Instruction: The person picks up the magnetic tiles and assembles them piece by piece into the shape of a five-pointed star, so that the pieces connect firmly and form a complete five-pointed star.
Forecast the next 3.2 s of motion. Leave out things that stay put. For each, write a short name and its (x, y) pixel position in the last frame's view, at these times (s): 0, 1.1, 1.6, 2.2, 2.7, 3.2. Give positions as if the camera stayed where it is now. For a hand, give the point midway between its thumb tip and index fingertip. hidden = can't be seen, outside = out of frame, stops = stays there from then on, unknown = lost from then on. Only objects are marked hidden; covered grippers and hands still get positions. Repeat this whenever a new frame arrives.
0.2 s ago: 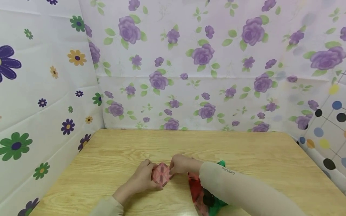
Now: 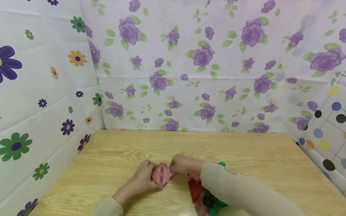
pink magnetic tile pyramid: (162, 175) (169, 169) (179, 177) (188, 185) (189, 188) (188, 189)
left hand: (159, 175) (161, 161) (169, 178) (179, 189) (179, 192) (181, 194)
right hand: (169, 170) (174, 160) (178, 162) (179, 171) (179, 176) (179, 178)

